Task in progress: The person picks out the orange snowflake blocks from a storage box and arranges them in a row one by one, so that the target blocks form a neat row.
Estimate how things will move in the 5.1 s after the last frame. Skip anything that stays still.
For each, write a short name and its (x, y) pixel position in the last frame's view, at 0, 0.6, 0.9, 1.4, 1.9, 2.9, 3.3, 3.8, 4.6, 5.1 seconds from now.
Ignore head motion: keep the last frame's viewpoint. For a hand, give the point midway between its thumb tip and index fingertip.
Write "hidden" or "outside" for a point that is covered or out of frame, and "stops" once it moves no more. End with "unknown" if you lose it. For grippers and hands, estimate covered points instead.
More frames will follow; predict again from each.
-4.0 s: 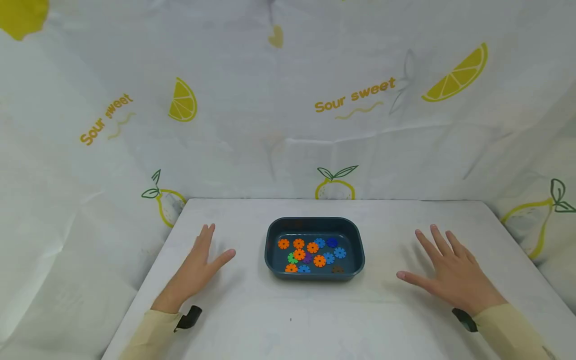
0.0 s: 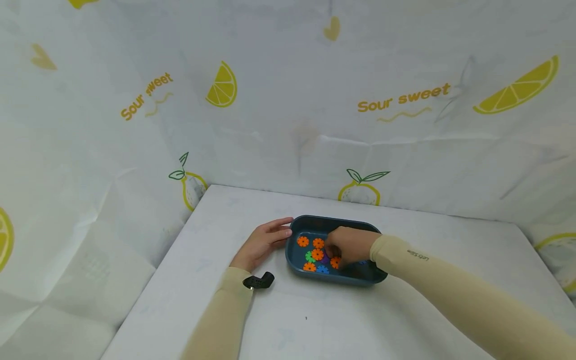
orange snowflake block: (336, 262) (336, 250) (348, 242) (395, 237) (412, 254) stops
right hand: (341, 267) (341, 256) (355, 246) (403, 241) (420, 257) stops

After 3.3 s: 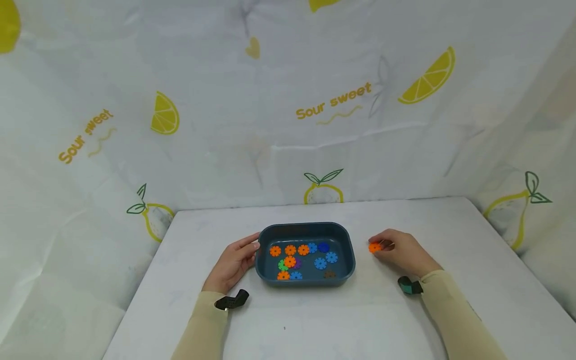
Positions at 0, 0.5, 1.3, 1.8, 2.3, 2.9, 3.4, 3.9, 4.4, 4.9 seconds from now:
orange snowflake block: (303, 250) (303, 250) (303, 250) (303, 250) (303, 250) (303, 250) (303, 250) (303, 249) (303, 249) (316, 232)
right hand: (380, 250) (380, 249) (380, 248) (380, 248) (370, 233) (316, 234) (308, 248) (307, 251) (307, 252) (320, 236)

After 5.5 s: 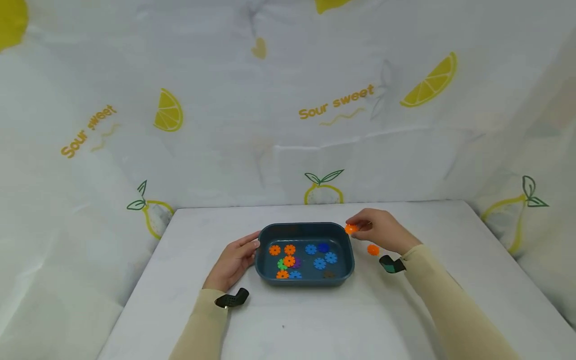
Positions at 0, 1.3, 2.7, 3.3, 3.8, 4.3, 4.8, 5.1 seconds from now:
orange snowflake block: (351, 229) (385, 247) stops
right hand: (358, 231) (390, 250) (390, 249) (381, 240) (330, 231) (294, 251) (289, 260) (289, 262)

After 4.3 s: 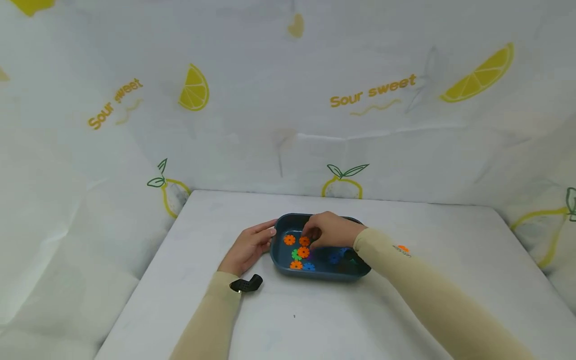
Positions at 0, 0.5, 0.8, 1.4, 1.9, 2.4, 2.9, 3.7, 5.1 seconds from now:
orange snowflake block: (303, 252) (302, 252) (303, 252) (303, 250) (311, 239) (342, 228) (385, 231) (418, 244) (416, 249)
right hand: (312, 245) (306, 253) (306, 255) (305, 254) (315, 243) (349, 230) (391, 234) (424, 248) (420, 252)

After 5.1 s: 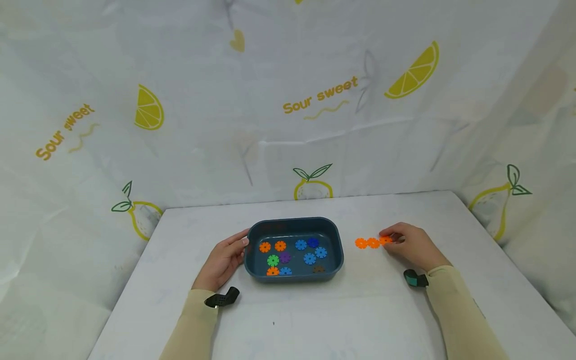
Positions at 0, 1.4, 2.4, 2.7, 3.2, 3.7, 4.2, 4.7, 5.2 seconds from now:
orange snowflake block: (273, 271) (273, 271) (273, 271) (273, 271) (273, 271) (271, 271) (271, 270) (270, 258) (280, 243)
right hand: (390, 242) (389, 242) (339, 219) (293, 236) (273, 268) (274, 273) (274, 273) (272, 262) (284, 246)

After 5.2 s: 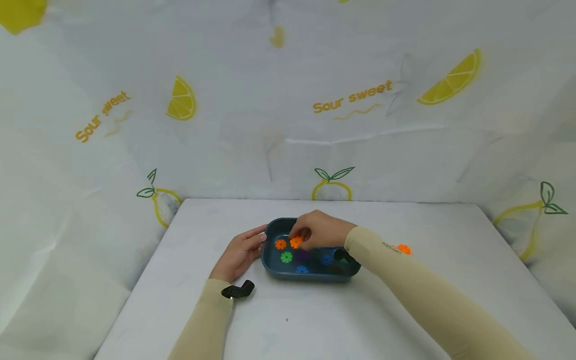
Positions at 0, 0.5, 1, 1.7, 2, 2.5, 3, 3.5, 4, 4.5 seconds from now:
orange snowflake block: (296, 242) (341, 232) (388, 232) (419, 244) stops
right hand: (301, 245) (348, 234) (396, 235) (426, 247) stops

